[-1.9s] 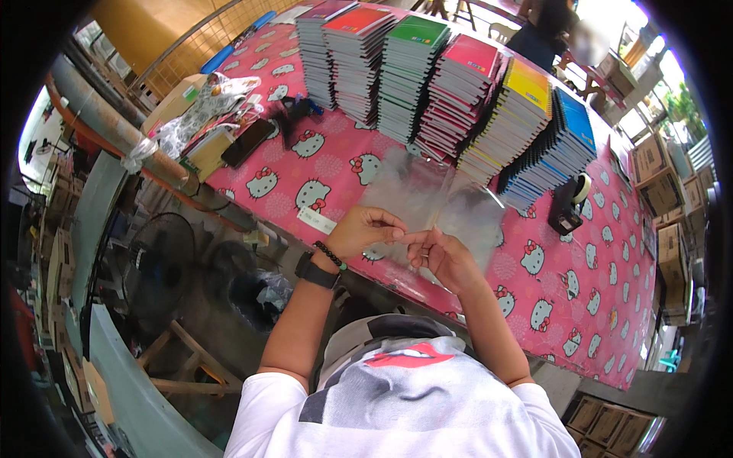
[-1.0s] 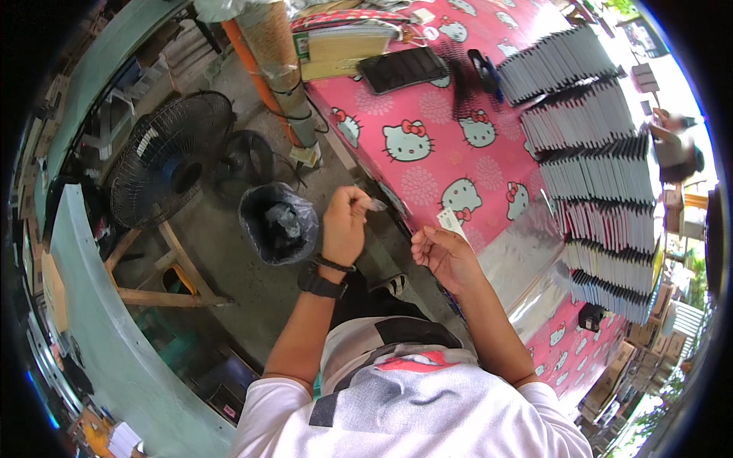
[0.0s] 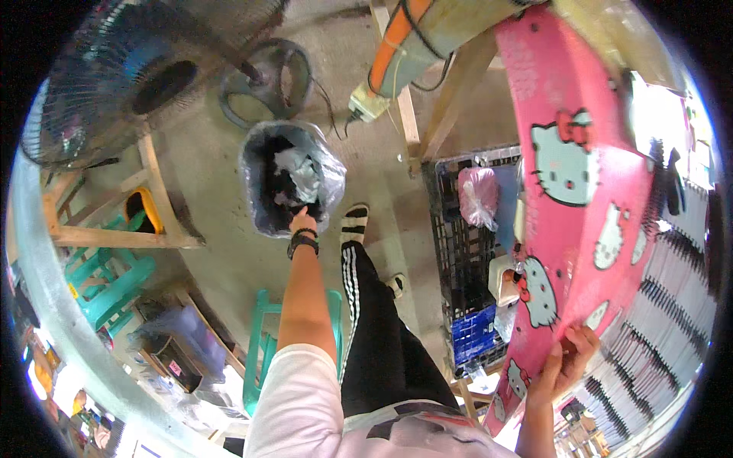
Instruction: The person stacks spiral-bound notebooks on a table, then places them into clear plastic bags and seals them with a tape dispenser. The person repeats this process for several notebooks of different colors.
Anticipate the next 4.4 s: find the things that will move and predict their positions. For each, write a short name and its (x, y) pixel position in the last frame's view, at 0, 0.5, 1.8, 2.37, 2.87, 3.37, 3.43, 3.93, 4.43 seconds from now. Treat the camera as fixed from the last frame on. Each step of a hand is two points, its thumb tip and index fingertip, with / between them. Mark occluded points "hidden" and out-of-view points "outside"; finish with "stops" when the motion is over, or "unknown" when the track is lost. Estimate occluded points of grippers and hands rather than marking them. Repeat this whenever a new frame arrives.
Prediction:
purple spiral notebook: hidden hidden hidden hidden (597, 338) (594, 350) (593, 351) (589, 362) hidden
red spiral notebook: hidden hidden hidden hidden hidden (607, 337) (601, 335) (580, 313) (616, 306)
right hand: (556, 346)/(568, 333) (566, 362)/(582, 353) unknown

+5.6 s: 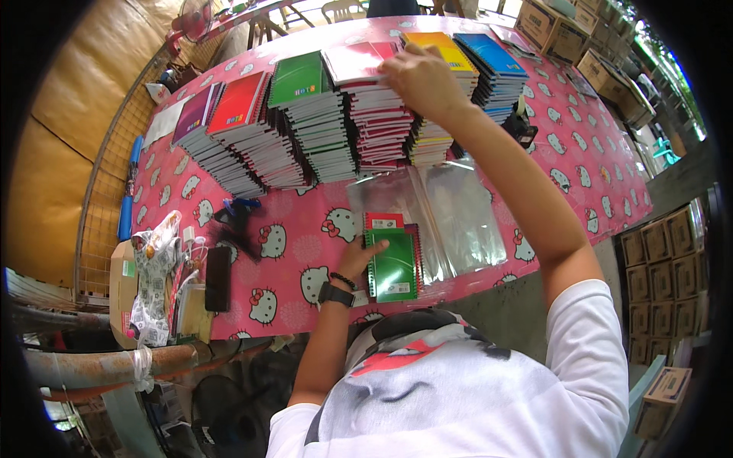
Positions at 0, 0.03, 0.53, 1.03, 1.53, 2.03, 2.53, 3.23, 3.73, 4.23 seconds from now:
pink spiral notebook: (357, 62) (359, 60) (388, 269) (396, 293) (407, 275) (401, 242) (407, 310) hidden hidden hidden
yellow spiral notebook: (444, 48) (444, 48) (444, 48) (414, 224) (382, 270) (373, 293) (391, 291) hidden hidden hidden
blue spiral notebook: (490, 55) (490, 55) (490, 55) (490, 55) (490, 55) (383, 269) (401, 246) (491, 242) (488, 236) (484, 235)
left hand: (384, 243)/(380, 235) (381, 241)/(378, 234) (380, 253)/(376, 235) (361, 240)/(372, 238) (379, 259)/(377, 241) (331, 244)/(357, 244) (389, 264)/(377, 247) (480, 257)/(472, 203) (433, 238)/(411, 204) (394, 245)/(350, 238)
right hand: (386, 79)/(388, 70) (388, 72)/(390, 64) (396, 176)/(398, 161) (421, 176)/(413, 172) (499, 74)/(502, 62) (415, 263)/(423, 254) (416, 257)/(425, 246) (498, 257)/(507, 204) (491, 244)/(494, 206) (486, 242)/(488, 207)

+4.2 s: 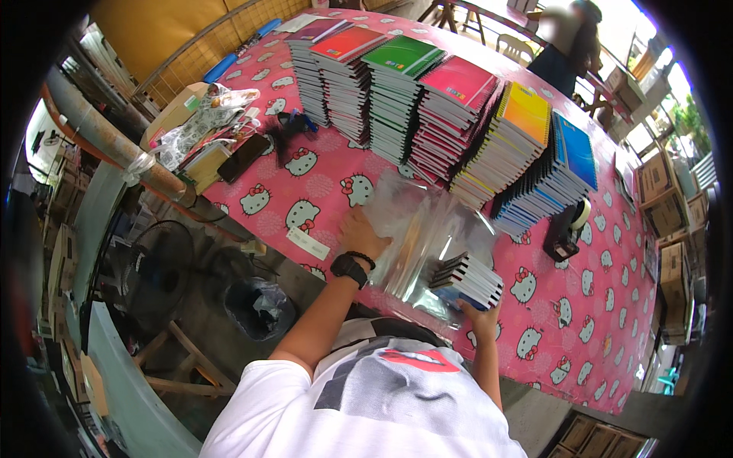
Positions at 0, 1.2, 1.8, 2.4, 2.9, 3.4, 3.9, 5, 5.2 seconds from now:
blue spiral notebook: (460, 295) (439, 268) (436, 268) (436, 267) (435, 265) (431, 264) (498, 294) (462, 289) (437, 275)
stack of clear plastic sheets: (424, 246) (235, 134) (242, 132) (243, 133) (257, 133) (245, 141) stops
single clear plastic sheet: hidden hidden hidden hidden (253, 132) (225, 117) (390, 210) (434, 257) (440, 261)
left hand: (388, 242)/(360, 208) (206, 154)/(198, 156) (231, 154)/(222, 144) (248, 158)/(244, 157) (243, 137)/(235, 141) (186, 79)/(183, 84) (400, 264)/(409, 260) (413, 284)/(424, 224) (422, 287)/(437, 233)
right hand: (457, 303)/(484, 279) (444, 274)/(470, 253) (439, 273)/(468, 258) (440, 274)/(468, 257) (437, 272)/(468, 255) (435, 270)/(466, 253) (504, 302)/(526, 286) (447, 297)/(481, 271) (430, 292)/(471, 254)

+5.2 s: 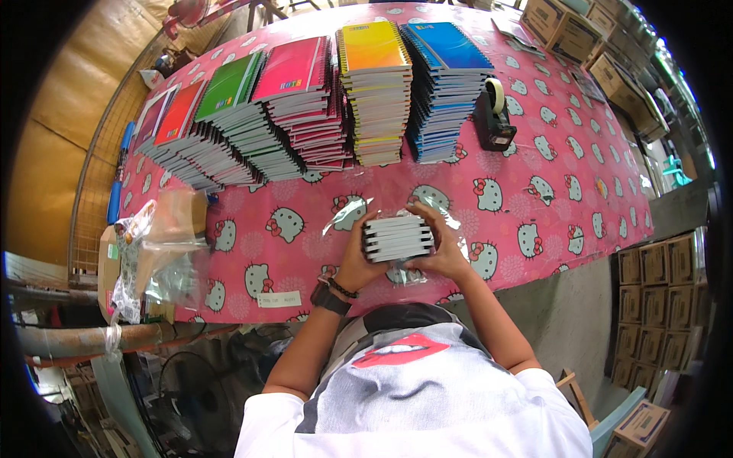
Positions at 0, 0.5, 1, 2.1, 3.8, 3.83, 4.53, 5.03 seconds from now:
blue spiral notebook: (399, 252) (397, 258) (387, 221) (407, 220) (410, 214) (411, 214) (411, 219) (412, 220)
single clear plastic sheet: (392, 238) (392, 238) (392, 238) (413, 231) (403, 233) (403, 233) (409, 236) (405, 230)
left hand: (397, 266)/(375, 211) (400, 266)/(378, 226) (390, 222)/(380, 210) (393, 215)/(366, 210) (396, 212)/(375, 202) (395, 211)/(375, 202) (364, 220)/(340, 214) (364, 242)/(360, 235)
right hand: (406, 267)/(418, 207) (399, 264)/(404, 219) (440, 202)/(448, 182) (453, 213)/(458, 213) (413, 230)/(426, 202) (413, 230)/(427, 201) (408, 234)/(408, 202) (409, 243)/(403, 216)

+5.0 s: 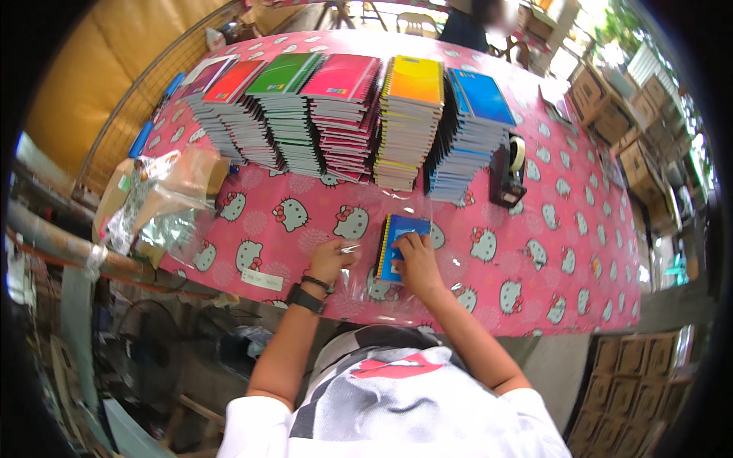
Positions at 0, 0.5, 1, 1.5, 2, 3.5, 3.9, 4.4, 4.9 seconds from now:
single clear plastic sheet: (395, 252) (396, 254) (399, 253) (402, 249) (400, 256) (397, 259) (398, 253) (404, 254) (416, 240)
piece of clear tape: hidden hidden hidden hidden hidden (516, 182) (502, 209) (433, 260) hidden
left hand: (355, 254)/(353, 246) (350, 244)/(346, 248) (389, 211)/(390, 192) (384, 257)/(381, 225) (389, 265)/(399, 233) (390, 263)/(399, 228) (390, 262)/(397, 225) (395, 263)/(391, 220) (399, 259)/(395, 218)
right hand: (396, 266)/(398, 240) (390, 240)/(396, 248) (394, 244)/(397, 251) (405, 274)/(408, 223) (389, 274)/(404, 216) (518, 178)/(515, 182) (492, 202)/(496, 208) (427, 262)/(438, 254) (418, 260)/(437, 217)

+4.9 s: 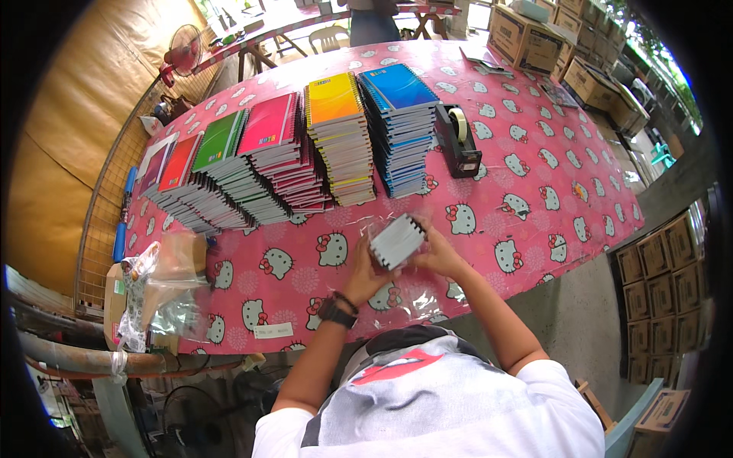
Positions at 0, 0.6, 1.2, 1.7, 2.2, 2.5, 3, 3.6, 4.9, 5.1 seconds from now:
left hand: (390, 265)/(371, 230) (386, 261)/(361, 215) (352, 214)/(348, 193) (349, 284)/(378, 259) (355, 285)/(386, 252) (353, 283)/(365, 242) (354, 297)/(370, 259) (378, 276)/(385, 254) (371, 285)/(394, 256) (371, 284)/(393, 255)
right hand: (406, 259)/(408, 214) (422, 266)/(433, 220) (439, 277)/(424, 257) (427, 286)/(397, 267) (418, 289)/(390, 263) (419, 289)/(390, 263) (436, 287)/(411, 265) (426, 288)/(397, 260) (470, 150)/(475, 155) (467, 142)/(472, 146)

